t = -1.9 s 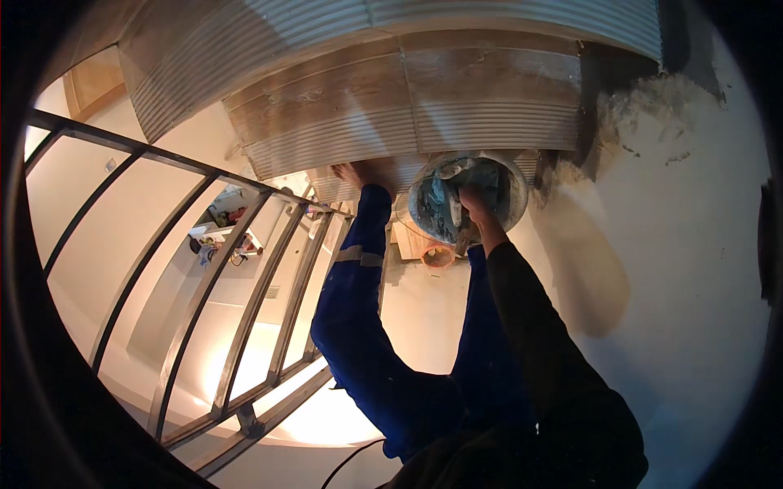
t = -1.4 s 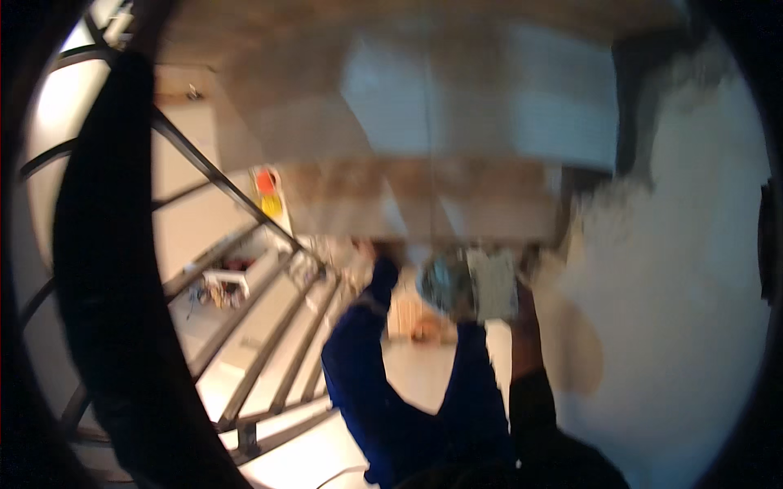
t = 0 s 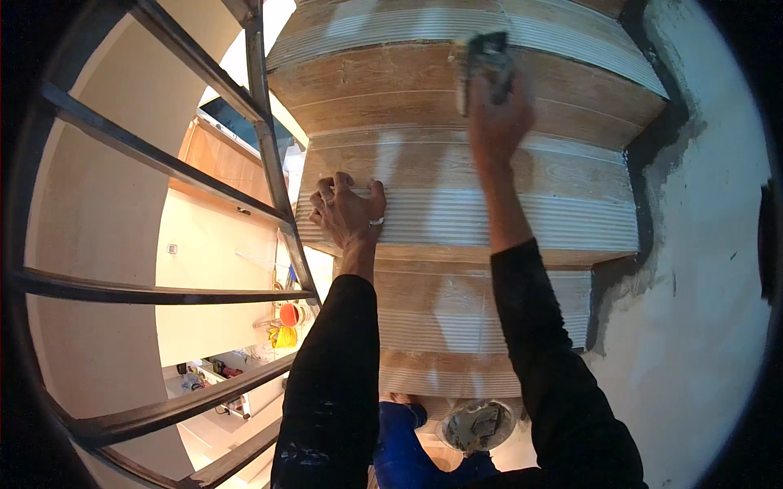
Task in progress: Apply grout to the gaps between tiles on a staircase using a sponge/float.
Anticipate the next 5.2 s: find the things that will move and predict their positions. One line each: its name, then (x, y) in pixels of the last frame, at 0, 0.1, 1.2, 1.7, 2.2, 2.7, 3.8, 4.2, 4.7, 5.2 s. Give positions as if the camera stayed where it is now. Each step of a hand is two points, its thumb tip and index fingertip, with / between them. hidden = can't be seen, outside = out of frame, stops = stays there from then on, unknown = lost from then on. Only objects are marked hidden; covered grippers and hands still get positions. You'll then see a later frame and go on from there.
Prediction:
rectangular rubber grout float: (485, 68) (428, 64) (402, 88) (495, 79) (400, 82) (483, 85) (494, 89) (471, 59) (495, 63) (484, 65)
right hand: (471, 79)/(499, 58) (424, 80)/(449, 49) (400, 109)/(408, 73) (493, 101)/(509, 80) (395, 104)/(401, 70) (477, 109)/(496, 83) (480, 113)/(482, 85) (465, 75)/(488, 52) (479, 87)/(484, 60) (477, 74)/(495, 61)

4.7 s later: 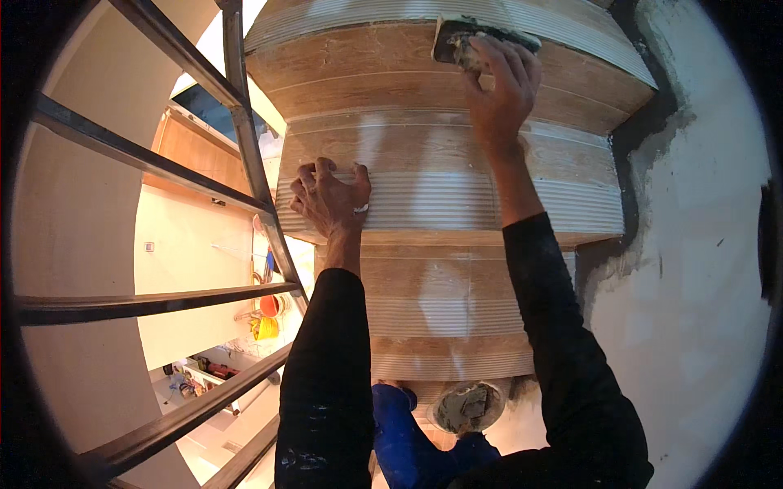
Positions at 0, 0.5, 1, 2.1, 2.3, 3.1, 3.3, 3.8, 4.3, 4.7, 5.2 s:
rectangular rubber grout float: (485, 45) (474, 46) (506, 17) (401, 80) (447, 43) (354, 72) (361, 41) (327, 55) (342, 44) (316, 72) (269, 69)
right hand: (467, 68)/(474, 41) (466, 55)/(485, 43) outside/(510, 5) (406, 97)/(410, 64) (434, 52)/(463, 37) (357, 94)/(362, 65) (346, 52)/(373, 26) (329, 82)/(309, 54) (338, 75)/(334, 42) (318, 98)/(294, 73) (278, 74)/(265, 65)

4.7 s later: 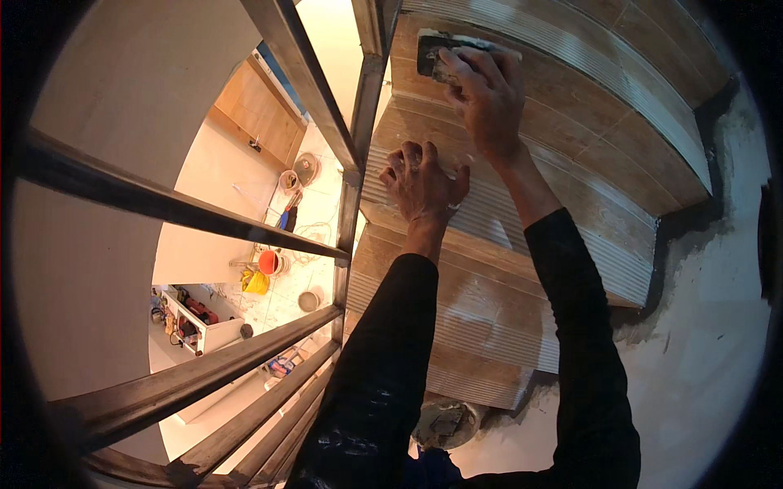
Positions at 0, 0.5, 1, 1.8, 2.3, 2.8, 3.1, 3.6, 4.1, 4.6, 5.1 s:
rectangular rubber grout float: (462, 60) (418, 34) (417, 37) (415, 40) (412, 42) (433, 43) (417, 38) (483, 106) (456, 117) stops
left hand: (459, 168)/(429, 149) (459, 167)/(429, 148) (459, 165)/(429, 147) (463, 168)/(433, 149) (456, 168)/(426, 149) (455, 168)/(428, 150) (456, 166)/(428, 149) (454, 165)/(428, 150) (410, 170)/(402, 134) (452, 138)/(429, 86) (463, 147)/(451, 92)
right hand: (450, 83)/(445, 51) (425, 43)/(416, 28) (425, 47)/(418, 28) (423, 44)/(417, 26) (429, 53)/(420, 33) (430, 44)/(427, 28) (421, 43)/(421, 29) (505, 100)/(486, 92) (483, 100)/(457, 104) (480, 102)/(464, 112) (478, 99)/(455, 104)

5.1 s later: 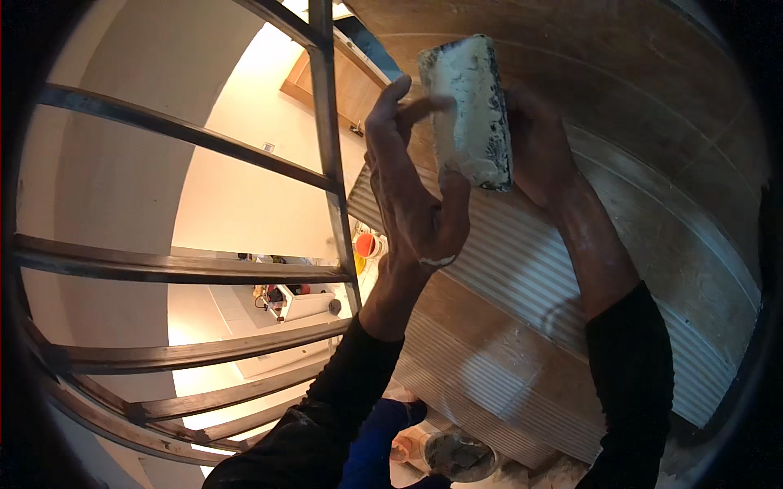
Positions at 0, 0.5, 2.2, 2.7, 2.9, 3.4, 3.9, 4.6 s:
rectangular rubber grout float: (466, 112) (479, 107) (473, 122) (468, 118) (467, 120) (468, 121) (472, 119) (480, 122)
left hand: (454, 167)/(405, 85) (440, 48)/(422, 20) (448, 37)/(431, 18) (415, 52)/(416, 48) (409, 33)/(403, 33) (420, 48)/(416, 46) (422, 35)/(409, 32) (448, 56)/(433, 28)
right hand: (501, 84)/(468, 97) (511, 83)/(485, 95) (493, 94)/(470, 108) (496, 90)/(470, 104) (498, 89)/(473, 107) (497, 93)/(472, 107) (497, 91)/(482, 110) (499, 88)/(482, 106)

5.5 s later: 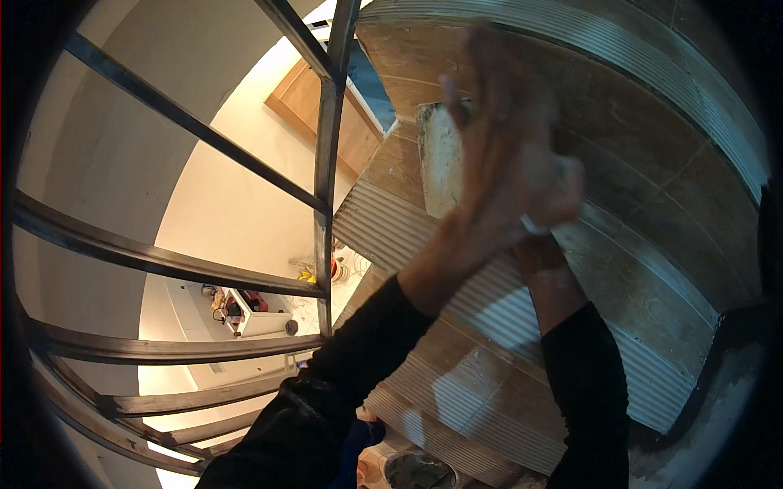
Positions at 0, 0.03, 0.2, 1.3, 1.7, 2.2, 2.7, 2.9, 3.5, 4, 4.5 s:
rectangular rubber grout float: (444, 159) (449, 159) (445, 161) (462, 162) (474, 214) (445, 160) (474, 189) (456, 404) outside outside (760, 243)
left hand: (559, 156)/(539, 109) (571, 170)/(556, 120) (565, 165)/(550, 116) (443, 100)/(433, 82) (528, 143)/(526, 120) (641, 326)/(672, 285) (310, 446)/(310, 421) (334, 481)/(334, 456) outside (357, 487)/(357, 483) (544, 246)/(518, 192)
right hand: (471, 143)/(454, 144) (470, 143)/(453, 143) (472, 146)/(455, 144) (487, 140)/(465, 144) (474, 157)/(467, 144) (474, 142)/(457, 146) (505, 197)/(465, 188) (509, 403)/(472, 382) outside outside unknown

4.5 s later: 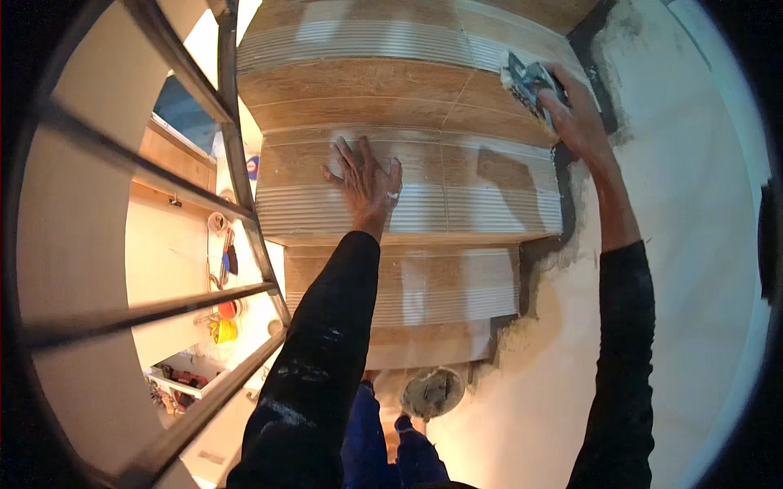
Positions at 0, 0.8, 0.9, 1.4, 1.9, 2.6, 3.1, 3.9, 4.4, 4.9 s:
rectangular rubber grout float: (531, 89) (503, 43) (476, 42) (480, 54) (478, 50) (520, 66) (497, 78) (534, 78) (460, 101) (493, 37)
left hand: (393, 161)/(361, 137) (389, 175)/(360, 151) stops
right hand: (545, 90)/(538, 74) (514, 41)/(507, 32) (493, 40)/(485, 34) (505, 58)/(485, 42) (500, 48)/(484, 37) (535, 62)/(517, 51) (513, 66)/(500, 59) (545, 86)/(526, 75) (480, 111)/(474, 93) (512, 42)/(493, 23)

